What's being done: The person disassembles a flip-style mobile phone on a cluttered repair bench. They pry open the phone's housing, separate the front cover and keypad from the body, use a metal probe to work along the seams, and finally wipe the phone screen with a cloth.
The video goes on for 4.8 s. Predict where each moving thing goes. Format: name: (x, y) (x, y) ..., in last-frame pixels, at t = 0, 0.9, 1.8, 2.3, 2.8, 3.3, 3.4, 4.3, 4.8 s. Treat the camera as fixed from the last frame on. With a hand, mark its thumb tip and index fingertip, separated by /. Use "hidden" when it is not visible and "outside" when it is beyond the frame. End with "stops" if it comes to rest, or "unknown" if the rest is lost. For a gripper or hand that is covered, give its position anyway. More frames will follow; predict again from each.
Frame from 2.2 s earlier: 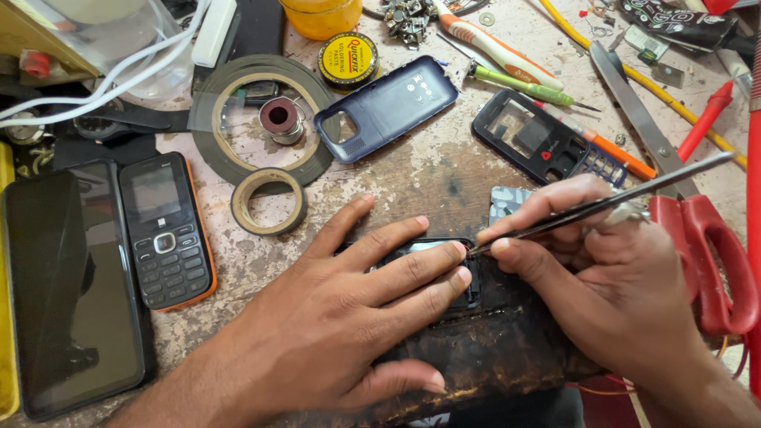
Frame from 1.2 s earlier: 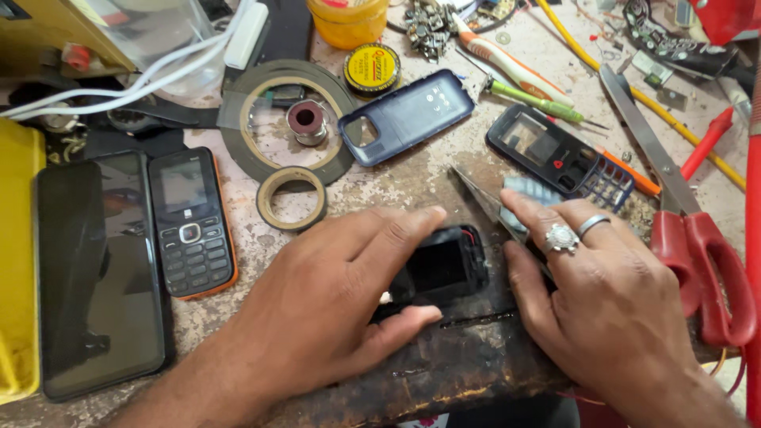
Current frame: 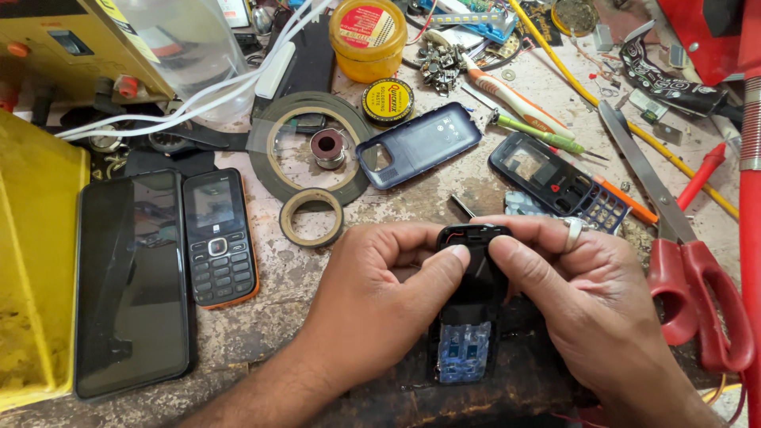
black phone body with exposed screen and keypad board: (466, 304) (470, 308) (465, 309) (415, 308) (415, 276) (401, 274) stops
metal tweezers: (493, 238) (493, 238) (493, 238) (504, 249) (513, 247) (472, 245) stops
left hand: (461, 259)/(473, 263) (458, 254)/(471, 272) (453, 249)/(464, 270) (433, 233)/(419, 234) (463, 299)/(437, 225) (423, 315)/(424, 204) (423, 316)/(422, 203) (421, 315)/(416, 209) (419, 317)/(416, 206)
right hand: (501, 251)/(477, 234) (512, 254)/(485, 236) (502, 252)/(480, 241) (510, 268)/(516, 241) (519, 262)/(528, 235) (494, 288)/(475, 266) (495, 287)/(474, 264) (498, 274)/(465, 260) (504, 261)/(476, 250)

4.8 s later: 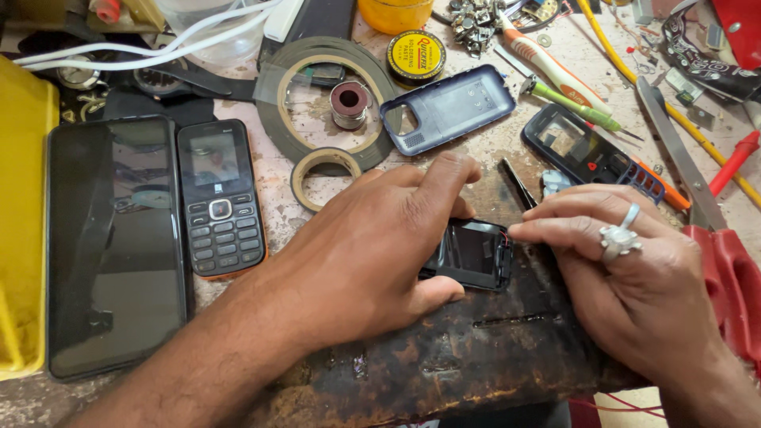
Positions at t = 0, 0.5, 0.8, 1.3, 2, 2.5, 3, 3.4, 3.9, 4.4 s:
right hand: (550, 240)/(525, 227) (554, 239)/(526, 226) (540, 247)/(509, 230) (540, 263)/(507, 247) (540, 263)/(506, 252) (552, 263)/(505, 257) (551, 274)/(505, 268) (551, 271)/(512, 269) (554, 251)/(513, 243) (557, 241)/(519, 231)

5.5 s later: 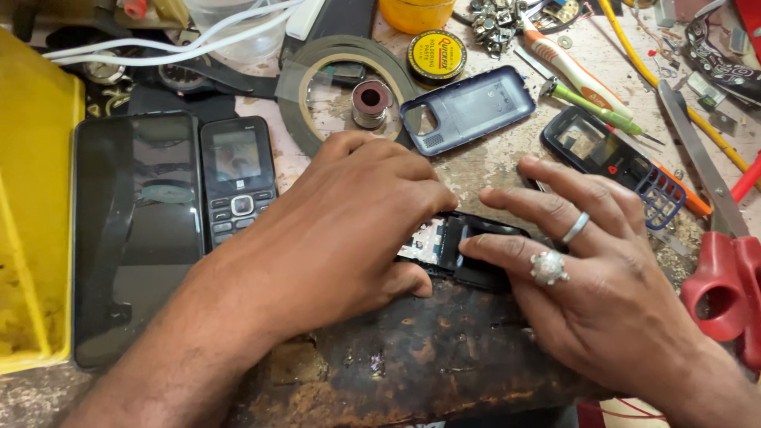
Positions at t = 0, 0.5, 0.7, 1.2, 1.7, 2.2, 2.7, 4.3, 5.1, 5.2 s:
left hand: (423, 291)/(452, 207) (425, 293)/(450, 205) (427, 293)/(451, 205) (431, 295)/(453, 205) (422, 298)/(485, 218) (424, 298)/(474, 232) (424, 299)/(471, 237) (424, 299)/(477, 234) (422, 298)/(471, 197) (424, 298)/(455, 209)
right hand: (515, 269)/(473, 245) (517, 247)/(471, 235) (517, 242)/(473, 233) (514, 241)/(470, 232) (526, 245)/(487, 235) (532, 246)/(488, 241) (541, 245)/(504, 245) (568, 247)/(527, 240) (465, 285)/(499, 210) (464, 284)/(500, 210)

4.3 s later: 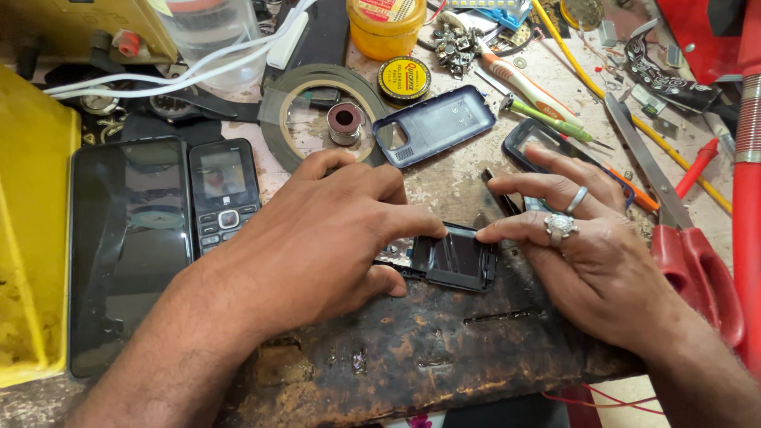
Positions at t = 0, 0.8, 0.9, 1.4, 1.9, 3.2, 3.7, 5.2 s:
black phone body with exposed screen and keypad board: (426, 253) (419, 249) (419, 250) (420, 252) (419, 253) (477, 216) (466, 221) (422, 145)
large red-handled scissors: (673, 214) (673, 214) (673, 214) (673, 214) (673, 214) (673, 214) (673, 214) (552, 260)
left hand: (397, 295)/(441, 233) (396, 294)/(433, 200) (397, 295)/(421, 212) (397, 296)/(421, 220) (399, 299)/(419, 221) (493, 203)/(474, 156) (483, 194)/(475, 174) (427, 139)/(409, 88)
right hand: (524, 242)/(487, 238) (433, 280)/(458, 210) (432, 280)/(459, 211) (435, 274)/(452, 216) (501, 266)/(508, 238) (531, 276)/(546, 214) (560, 280)/(565, 239) (612, 288)/(604, 291)

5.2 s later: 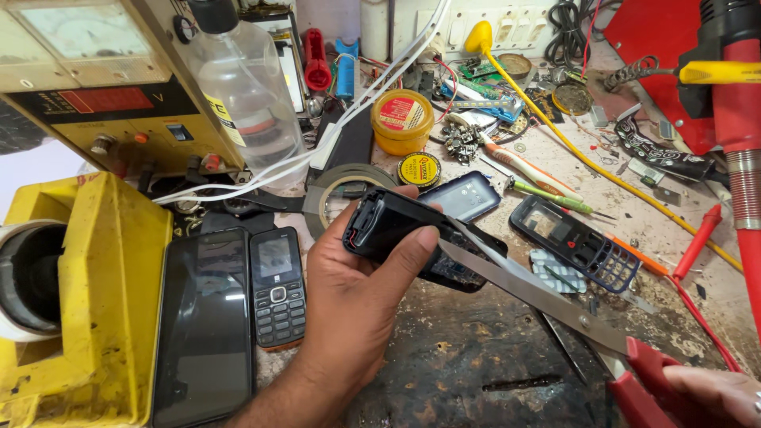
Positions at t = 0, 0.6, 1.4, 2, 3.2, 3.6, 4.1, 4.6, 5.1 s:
black phone body with exposed screen and keypad board: (424, 240) (420, 245) (422, 237) (427, 238) (430, 245) (445, 298) (469, 331) (474, 339) (474, 339)
large red-handled scissors: (585, 323) (572, 321) (554, 315) (548, 311) (609, 306) (626, 311) (620, 344) (610, 350) (610, 359)
small strip of black tape: hidden hidden hidden hidden hidden hidden hidden (506, 285) (512, 301)
left hand: (426, 237)/(413, 197) (416, 233)/(410, 191) (408, 229)/(402, 183) (404, 228)/(404, 181) (421, 236)/(408, 191) (452, 284)/(425, 230) (465, 291)/(453, 242) (470, 290)/(480, 271) (477, 292)/(480, 284)
right hand: (651, 354)/(645, 357) (635, 361)/(615, 368) (619, 361)/(593, 366) (601, 352)/(585, 355) (629, 342)/(613, 336) (650, 351)/(631, 345) (651, 361)/(632, 357) (637, 353)/(620, 354) (632, 352)/(618, 356)

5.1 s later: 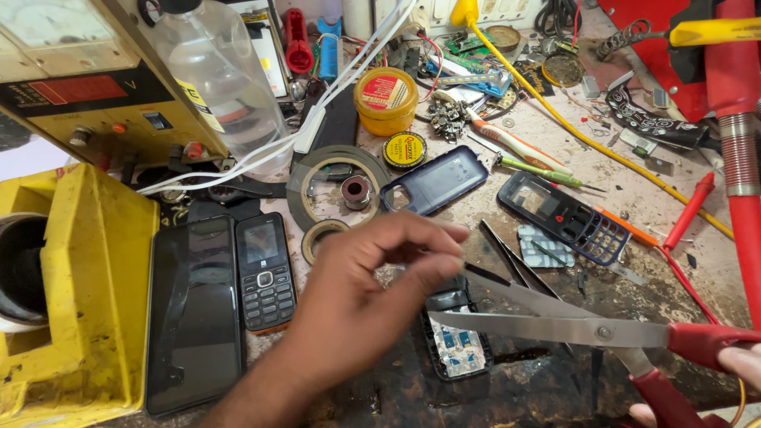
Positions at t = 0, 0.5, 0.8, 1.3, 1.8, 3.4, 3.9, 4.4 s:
large red-handled scissors: (604, 333) (604, 324) (611, 316) (603, 320) (584, 323) (695, 283) (685, 288) (682, 287)
small strip of black tape: (485, 273) (471, 257) (464, 247) hidden hidden hidden hidden hidden
left hand: (450, 266)/(453, 258) (435, 267)/(437, 250) (443, 252)/(438, 226) (446, 259)/(447, 231) (427, 259)/(429, 245) unknown
right hand: (626, 325)/(612, 330) (618, 320)/(605, 328) (614, 315)/(603, 324) (612, 314)/(602, 326) (635, 325)/(624, 338) (746, 320)/(707, 288) (735, 326)/(696, 288) (726, 323)/(689, 290)

